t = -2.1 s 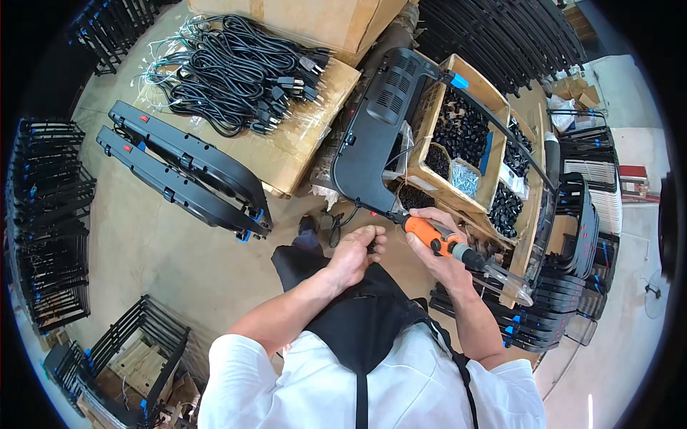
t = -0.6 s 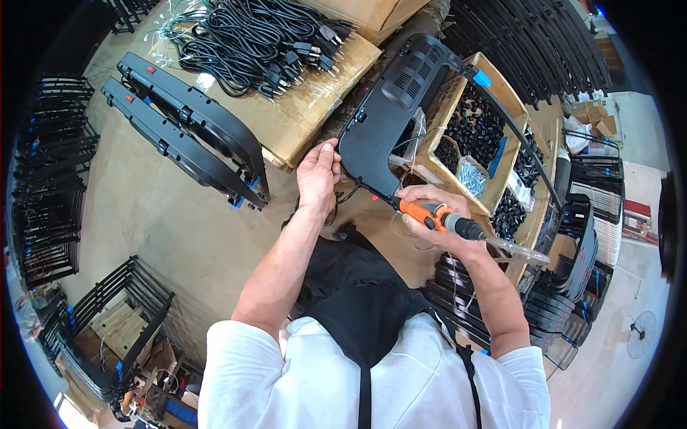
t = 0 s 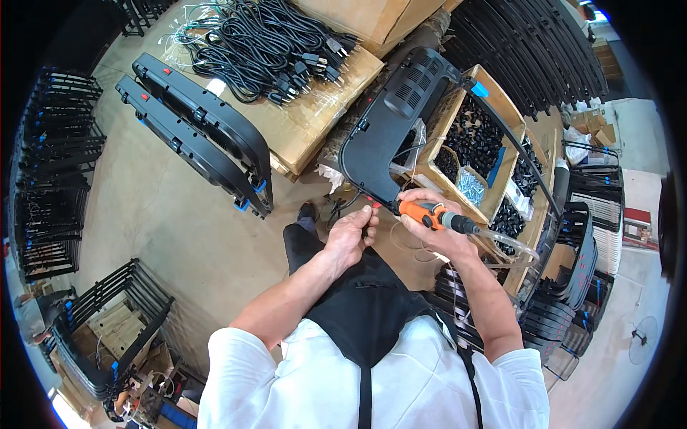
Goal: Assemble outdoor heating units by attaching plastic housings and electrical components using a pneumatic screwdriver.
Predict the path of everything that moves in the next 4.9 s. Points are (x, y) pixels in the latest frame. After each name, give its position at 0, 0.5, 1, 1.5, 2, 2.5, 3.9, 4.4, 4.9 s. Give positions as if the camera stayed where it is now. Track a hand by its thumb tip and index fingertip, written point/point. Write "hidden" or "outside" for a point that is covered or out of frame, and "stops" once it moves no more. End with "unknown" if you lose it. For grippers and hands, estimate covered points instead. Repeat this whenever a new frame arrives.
orange pneumatic screwdriver: (426, 216) (435, 222) (408, 206) (404, 201) (426, 188) (419, 156) (474, 117) (525, 94) (513, 79)
handful of small black screws: hidden (370, 215) (369, 224) (359, 226) (354, 194) (362, 172) (397, 135) (463, 106) (471, 106)
left hand: (367, 206)/(374, 212) (368, 193)/(378, 198) (369, 203)/(380, 208) (364, 207)/(373, 211) (352, 171)/(359, 178) (357, 150)/(368, 157) (393, 113)/(406, 119) (457, 88)/(465, 93) (464, 91)/(475, 98)
right hand: (406, 221)/(408, 198) (408, 226)/(417, 196) (385, 205)/(391, 183) (380, 206)/(383, 185) (395, 193)/(405, 162) (389, 158)/(400, 131) (446, 120)/(457, 96) (507, 92)/(512, 78) (498, 74)/(500, 65)

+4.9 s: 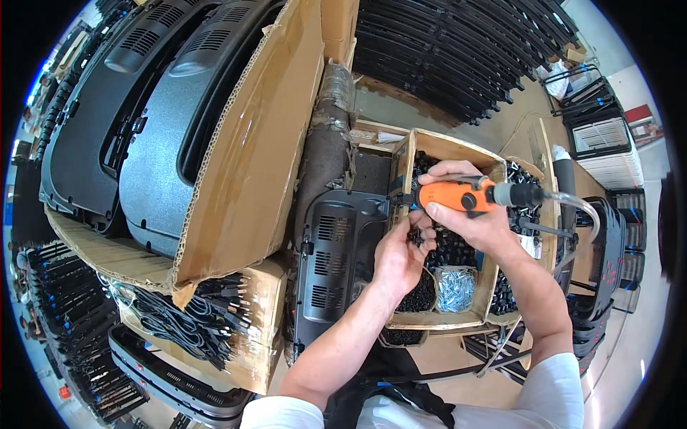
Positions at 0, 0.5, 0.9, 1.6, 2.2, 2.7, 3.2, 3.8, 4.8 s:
orange pneumatic screwdriver: (462, 196) (429, 179) (428, 182) (448, 206) (425, 192) (389, 170) (383, 166) (390, 162) (413, 256)
handful of small black screws: (415, 235) (401, 257) (394, 258) (377, 227) (376, 223) (386, 256) hidden hidden (359, 259)
left hand: (400, 213)/(419, 213) (400, 235)/(413, 237) (393, 240)/(404, 237) (360, 204)/(371, 206) (357, 201)/(372, 203) (375, 236)/(393, 233) (364, 251)/(379, 247) (367, 259)/(383, 255) (334, 233)/(346, 235)
right hand: (431, 210)/(434, 173) (403, 200)/(402, 177) (403, 205)/(401, 183) (415, 225)/(417, 183) (394, 211)/(395, 170) (361, 195)/(361, 162) (358, 194)/(356, 169) (361, 188)/(360, 152) (382, 272)/(379, 232)

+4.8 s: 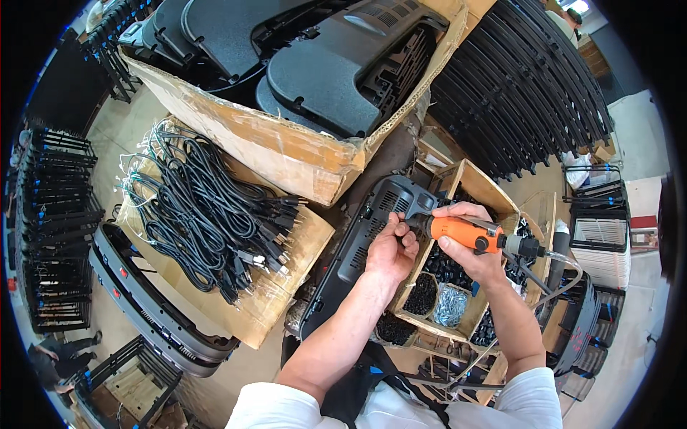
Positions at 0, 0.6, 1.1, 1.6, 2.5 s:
orange pneumatic screwdriver: (469, 234) (419, 180) (412, 179) (494, 230) (433, 368)
handful of small black screws: (401, 240) (384, 220) (399, 280) (371, 309) hidden
left hand: (388, 211)/(400, 216) (375, 197)/(385, 196) (395, 262)/(406, 261) (374, 293)/(384, 296) (406, 360)/(380, 353)
right hand: (441, 241)/(451, 210) (396, 192)/(400, 166) (387, 194)/(390, 176) (465, 236)/(480, 206) (436, 366)/(434, 361)

